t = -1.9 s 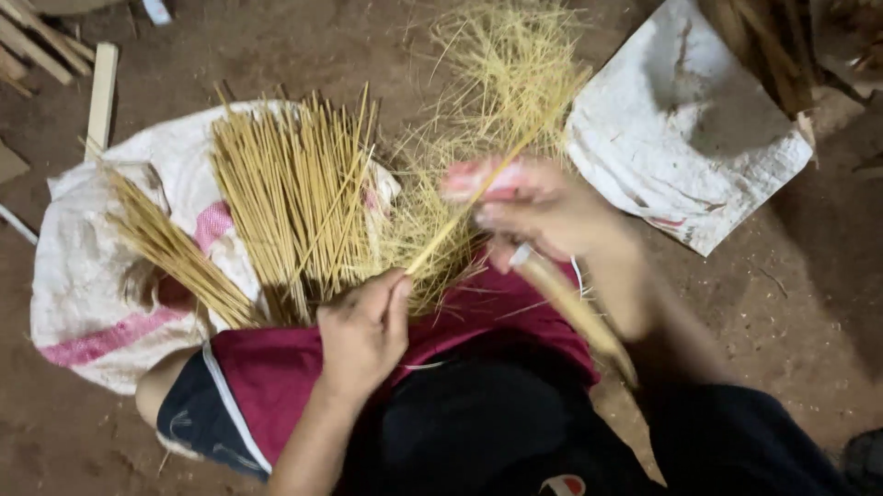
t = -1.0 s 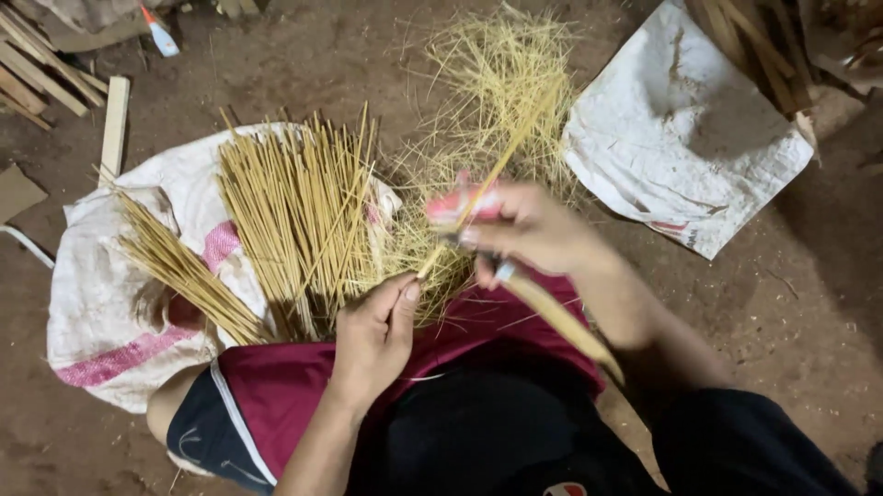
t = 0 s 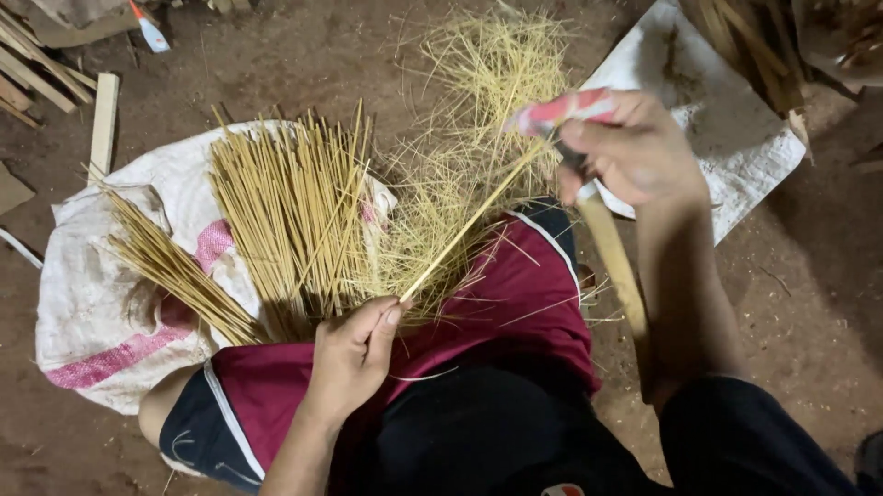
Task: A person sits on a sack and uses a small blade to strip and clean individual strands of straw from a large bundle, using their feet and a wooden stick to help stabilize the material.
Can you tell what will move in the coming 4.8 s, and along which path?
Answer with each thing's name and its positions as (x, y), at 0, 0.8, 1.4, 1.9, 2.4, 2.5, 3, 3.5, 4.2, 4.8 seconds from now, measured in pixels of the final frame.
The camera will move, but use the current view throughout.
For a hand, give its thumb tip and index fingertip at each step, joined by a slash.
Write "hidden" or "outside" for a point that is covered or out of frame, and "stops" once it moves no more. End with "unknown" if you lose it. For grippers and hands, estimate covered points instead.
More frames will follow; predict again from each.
knife with long wooden handle: (614, 262) (578, 285) (621, 250) (590, 287) (567, 303) (606, 280) (550, 326) (555, 324) (591, 292) (628, 246)
thin bamboo strip: (476, 216) (428, 233) (458, 212) (476, 212) (480, 212) (472, 221) (488, 202) (483, 203) (479, 223) (415, 203)
left hand: (398, 316)/(412, 310) (413, 269)/(399, 243) (385, 298)/(390, 296) (403, 303)/(409, 300) (411, 298)/(417, 299) (396, 308)/(405, 309) (428, 285)/(431, 278) (421, 294)/(429, 294) (406, 312)/(412, 310) (382, 300)/(390, 299)
right hand: (565, 140)/(536, 121) (517, 171)/(496, 162) (579, 105)/(558, 91) (523, 189)/(492, 171) (499, 224)/(470, 215) (555, 166)/(527, 142) (462, 260)/(434, 247) (464, 258)/(435, 251) (525, 190)/(493, 180) (585, 91)/(570, 60)

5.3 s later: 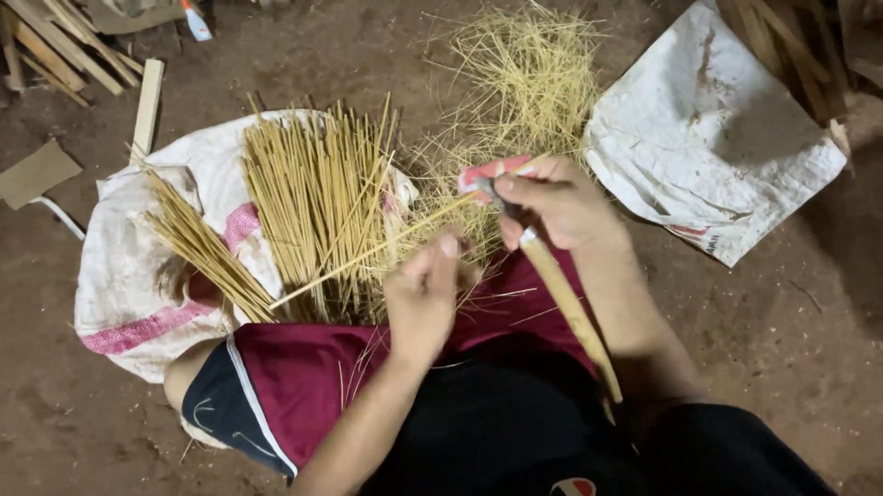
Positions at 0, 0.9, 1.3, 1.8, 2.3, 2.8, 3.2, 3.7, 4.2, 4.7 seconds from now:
knife with long wooden handle: (561, 293) (575, 300) (632, 258) (635, 256) (589, 295) (600, 279) (546, 307) (555, 317) (641, 249) (456, 276)
thin bamboo strip: (407, 231) (515, 182) (466, 194) (483, 206) (497, 193) (409, 168) (414, 223) (489, 192) (451, 217) (289, 235)
left hand: (449, 243)/(469, 244) (430, 275)/(437, 269) (390, 289)/(395, 283) (393, 290)/(396, 283) (411, 275)/(413, 269) (387, 267)/(400, 262) (439, 221)/(447, 212) (428, 255)/(431, 249) (381, 290)/(383, 288) (328, 285)/(323, 280)
right hand: (498, 186)/(472, 177) (495, 212)/(469, 200) (605, 116)/(583, 100) (599, 129)/(585, 110) (517, 189)/(494, 172) (541, 152)/(513, 129) (478, 203)/(444, 190) (476, 215)/(451, 195) (627, 104)/(609, 83) (364, 217)/(371, 217)

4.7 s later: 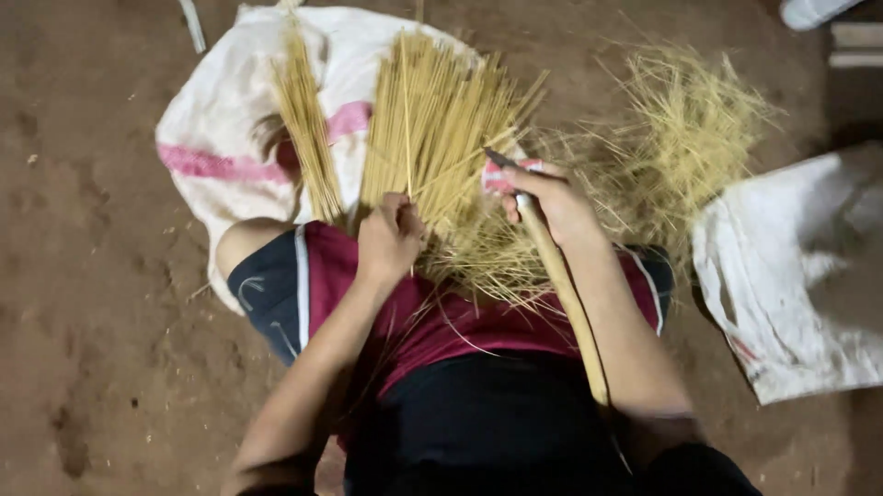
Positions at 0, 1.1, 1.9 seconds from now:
knife with long wooden handle: (559, 276) (485, 257) (570, 306)
left hand: (418, 217)/(413, 210) (376, 152)/(372, 163) (411, 206)/(411, 204)
right hand: (505, 175)/(507, 178) (413, 169)/(420, 175) (533, 195)/(519, 189)

